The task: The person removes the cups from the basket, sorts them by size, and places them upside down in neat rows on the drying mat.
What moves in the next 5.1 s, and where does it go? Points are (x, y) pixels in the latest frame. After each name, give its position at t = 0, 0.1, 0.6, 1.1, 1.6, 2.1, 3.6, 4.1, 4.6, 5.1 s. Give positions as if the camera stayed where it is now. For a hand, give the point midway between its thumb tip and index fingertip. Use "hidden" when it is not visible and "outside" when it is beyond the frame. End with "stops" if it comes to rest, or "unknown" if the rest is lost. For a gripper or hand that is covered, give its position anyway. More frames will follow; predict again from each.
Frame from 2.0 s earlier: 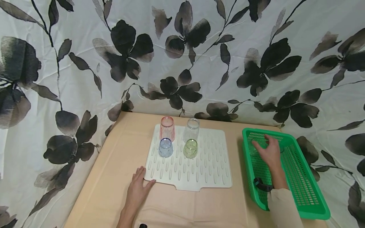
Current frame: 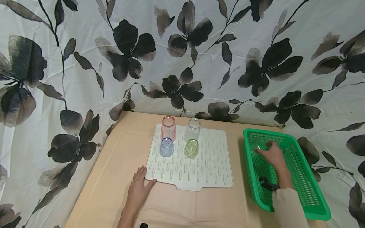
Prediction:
green transparent cup: (260, 146) (261, 145) (264, 139) (258, 136) (241, 141) (224, 148) (196, 164) (191, 168) (188, 174) (186, 177)
right hand: (263, 145) (264, 144) (269, 137) (261, 134) (242, 142) (224, 149) (195, 166) (191, 170) (188, 175) (187, 176)

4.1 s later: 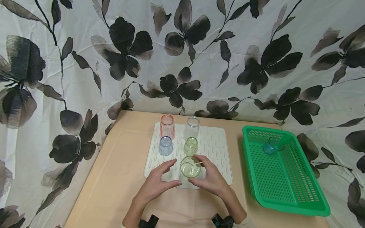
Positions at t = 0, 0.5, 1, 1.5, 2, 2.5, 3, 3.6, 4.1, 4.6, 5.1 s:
green transparent cup: (190, 167) (187, 173) (185, 176) (186, 176) (180, 175) (181, 177) (184, 178) (176, 170) (169, 164) (165, 160) (164, 160)
left hand: (178, 172) (185, 174) (186, 179) (186, 179) (181, 176) (174, 180) (169, 184) (150, 177) (148, 174) stops
right hand: (190, 169) (187, 173) (186, 175) (181, 181) (184, 180) (187, 177) (183, 175) (173, 170) (166, 164) (162, 158) (160, 158)

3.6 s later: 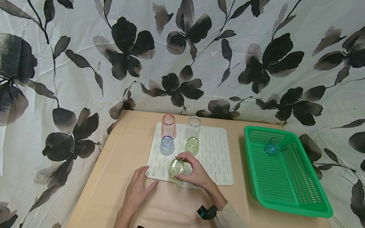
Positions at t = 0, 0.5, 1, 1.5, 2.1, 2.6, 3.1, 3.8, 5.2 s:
green transparent cup: (177, 169) (170, 163) (166, 159) stops
right hand: (173, 168) (167, 162) (163, 157) (161, 157) (163, 156) (170, 151) (185, 144) (216, 134) (269, 131)

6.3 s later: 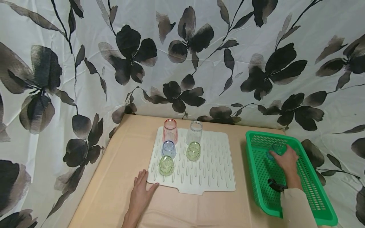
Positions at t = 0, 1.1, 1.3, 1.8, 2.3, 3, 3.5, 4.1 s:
blue transparent cup: (277, 150) (275, 150) (275, 149) (276, 143) (269, 140) (248, 143) (232, 150) (217, 158)
right hand: (281, 148) (280, 150) (281, 149) (279, 143) (271, 140) (249, 144) (231, 151) (215, 159)

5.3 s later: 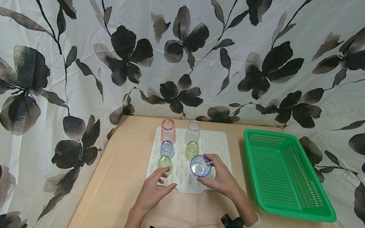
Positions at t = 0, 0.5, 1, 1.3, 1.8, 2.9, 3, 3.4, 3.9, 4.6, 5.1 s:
blue transparent cup: (201, 166) (197, 171) (192, 176) (191, 179) (190, 180) (189, 180) (190, 181) (193, 182) (196, 176) (196, 173) (196, 172)
left hand: (172, 178) (187, 177) (190, 179) (190, 181) (191, 182) (183, 183) (182, 183) (178, 182) (155, 174) (150, 179) (147, 179)
right hand: (199, 168) (195, 173) (192, 178) (190, 180) (192, 179) (194, 183) (195, 182) (195, 180) (196, 174) (195, 171) (194, 170)

